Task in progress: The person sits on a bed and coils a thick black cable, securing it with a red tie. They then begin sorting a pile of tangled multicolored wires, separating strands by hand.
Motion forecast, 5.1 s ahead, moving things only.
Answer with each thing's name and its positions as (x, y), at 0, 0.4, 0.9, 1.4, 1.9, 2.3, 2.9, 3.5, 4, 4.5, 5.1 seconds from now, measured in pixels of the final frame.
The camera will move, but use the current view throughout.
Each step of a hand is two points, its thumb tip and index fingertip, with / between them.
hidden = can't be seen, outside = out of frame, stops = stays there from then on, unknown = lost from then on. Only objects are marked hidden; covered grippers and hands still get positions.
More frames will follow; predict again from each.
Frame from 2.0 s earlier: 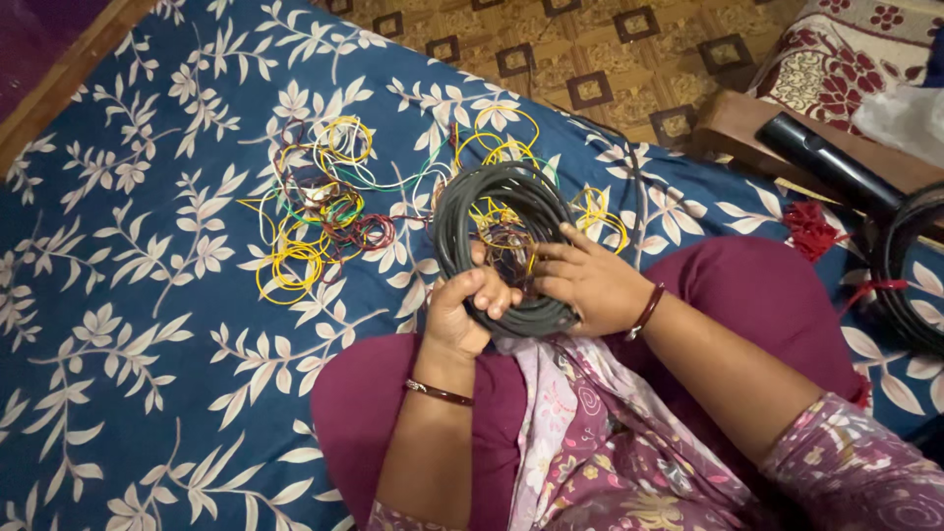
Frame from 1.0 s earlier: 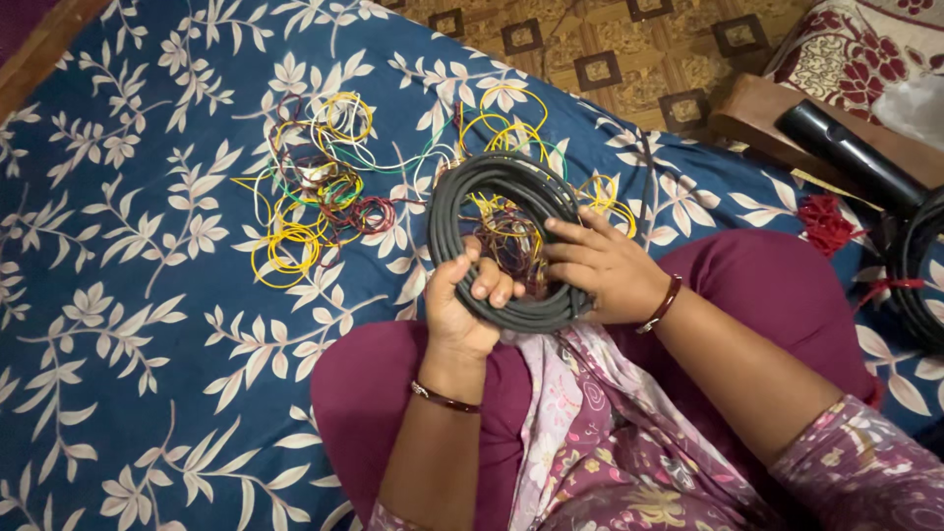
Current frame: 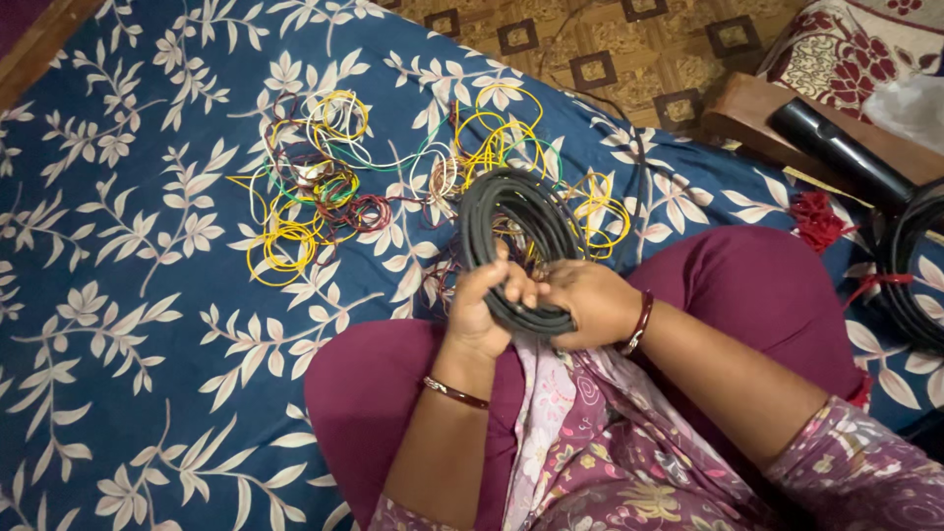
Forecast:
thick dark gray cable coil: (522, 249) (539, 220) (531, 239) (543, 230) (518, 228) (526, 255) (539, 238) (546, 233) (505, 234) (522, 229) (498, 250)
left hand: (500, 263)/(504, 253) (570, 285)/(522, 237) (539, 287)/(523, 251) (542, 261)/(512, 232) (522, 267)/(499, 246) (496, 255)/(498, 253) (543, 277)/(525, 260) (542, 273)/(551, 268) (504, 263)/(501, 259) (544, 269)/(539, 260) (484, 264)/(481, 250)
right hand: (554, 337)/(542, 308) (545, 312)/(551, 288) (560, 335)/(534, 300) (546, 326)/(555, 305) (545, 326)/(532, 274) (543, 348)/(542, 329) (548, 345)/(526, 304) (546, 338)/(550, 309) (547, 316)/(531, 283) (547, 306)/(537, 262) (542, 321)/(533, 288)

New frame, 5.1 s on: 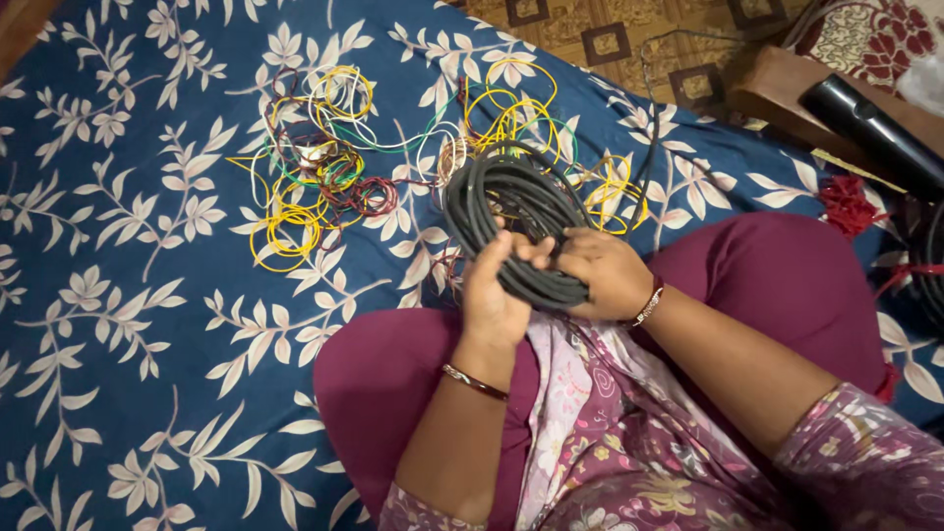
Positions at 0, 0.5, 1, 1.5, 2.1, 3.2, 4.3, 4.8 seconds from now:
thick dark gray cable coil: (519, 227) (515, 233) (539, 209) (540, 232) (557, 203) (560, 208) (569, 215) (569, 213)
left hand: (505, 241)/(502, 227) (493, 233)/(497, 236) (560, 238)/(543, 220) (517, 241)/(524, 232) (594, 263)/(551, 225) (583, 255)/(553, 224) (550, 247)/(536, 235) (534, 238)/(531, 212)
right hand: (561, 301)/(554, 267) (566, 318)/(549, 277) (563, 292)/(571, 266) (571, 318)/(555, 283) (562, 297)/(553, 262) (552, 311)/(537, 273) (569, 328)/(550, 277) (568, 313)/(568, 286)

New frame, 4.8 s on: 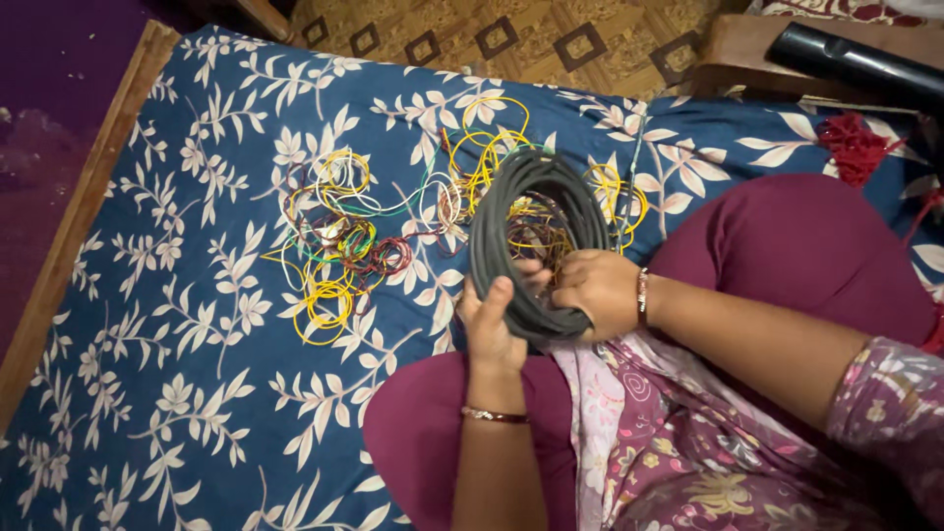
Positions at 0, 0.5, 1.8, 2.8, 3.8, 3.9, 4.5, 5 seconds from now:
thick dark gray cable coil: (538, 243) (513, 253) (513, 243) (467, 302) (524, 302) (523, 293) (530, 261) (537, 273)
left hand: (505, 281)/(500, 255) (500, 299)/(503, 275) (539, 285)/(509, 260) (404, 344)/(422, 319) (453, 292)/(487, 292) (433, 273)/(479, 273) (513, 288)/(502, 269) (488, 257)/(514, 258)
right hand: (572, 334)/(564, 309) (573, 317)/(550, 291) (559, 317)/(556, 292) (575, 209)/(629, 129) (573, 334)/(547, 327) (581, 335)/(555, 324) (569, 345)/(554, 307) (577, 357)/(561, 330)

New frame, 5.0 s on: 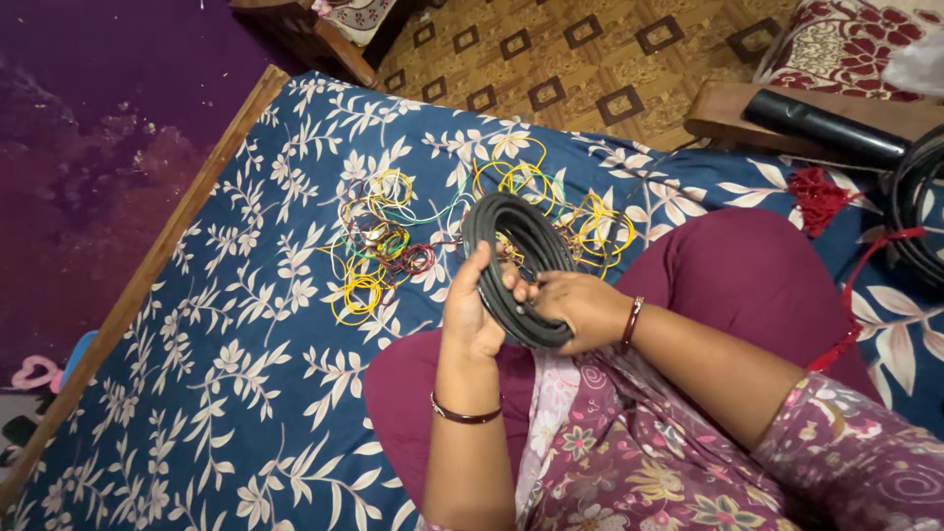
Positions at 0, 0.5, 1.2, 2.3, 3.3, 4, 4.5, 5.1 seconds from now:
thick dark gray cable coil: (521, 267) (539, 243) (527, 253) (489, 257) (465, 241) (502, 245) (464, 249) (488, 255)
left hand: (479, 244)/(501, 249) (560, 285)/(523, 259) (518, 268)/(507, 256) (476, 289)/(455, 273) (463, 302)/(412, 280) (496, 305)/(430, 291) (457, 307)/(435, 299) (479, 308)/(459, 301)
right hand: (550, 348)/(538, 322) (543, 336)/(534, 302) (549, 340)/(547, 310) (511, 352)/(508, 319) (494, 356)/(476, 313) (533, 341)/(515, 307) (517, 327)/(489, 306) (537, 330)/(513, 311)

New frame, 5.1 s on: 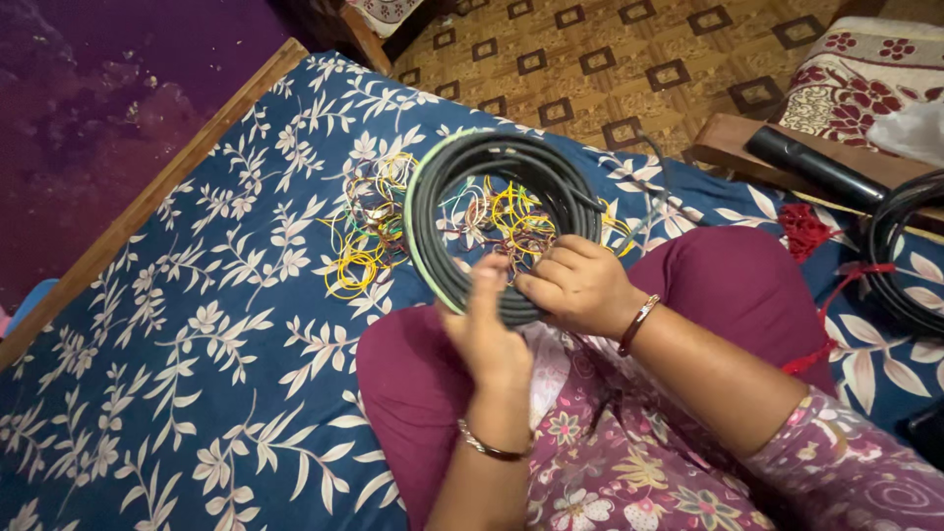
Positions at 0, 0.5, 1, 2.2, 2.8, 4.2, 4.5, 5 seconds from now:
thick dark gray cable coil: (503, 224) (497, 228) (501, 217) (466, 227) (517, 234) (531, 248) (544, 252) (541, 254)
left hand: (487, 273)/(468, 265) (482, 272)/(469, 269) (528, 286)/(503, 262) (459, 289)/(446, 276) (480, 301)/(475, 277) (495, 306)/(491, 282) (524, 310)/(517, 285) (521, 298)/(515, 282)
right hand: (539, 301)/(520, 278) (522, 323)/(504, 281) (518, 292)/(513, 271) (618, 242)/(619, 223) (620, 238)/(609, 206) (624, 229)/(618, 221) (619, 226)/(617, 220) (610, 210)/(630, 221)

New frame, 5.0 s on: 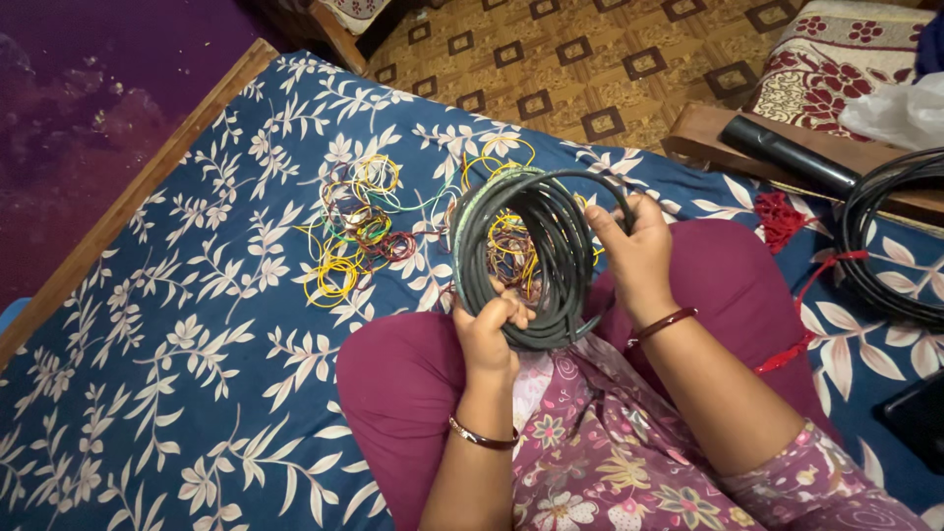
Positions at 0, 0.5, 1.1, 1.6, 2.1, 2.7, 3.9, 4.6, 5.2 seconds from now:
thick dark gray cable coil: (525, 257) (522, 266) (511, 266) (511, 267) (514, 261) (529, 261) (614, 234) (625, 207) (622, 230)
glossy black cable coil with red tie: (900, 237) (900, 237) (900, 237) (900, 237) (900, 237) (900, 237) (900, 237) (900, 237) outside
left hand: (506, 303)/(499, 287) (502, 303)/(495, 289) (476, 320)/(471, 296) (474, 317)/(469, 295) (489, 315)/(481, 294) (507, 323)/(499, 298) (557, 236)/(563, 230) (632, 269)/(605, 225) (609, 256)/(597, 231)
right hand: (592, 210)/(613, 220) (618, 201)/(601, 212) (628, 214)/(600, 225) (623, 216)/(610, 236) (615, 216)/(629, 207) (608, 218)/(609, 210) (633, 321)/(621, 284) (607, 307)/(614, 255) (837, 281)/(857, 267)

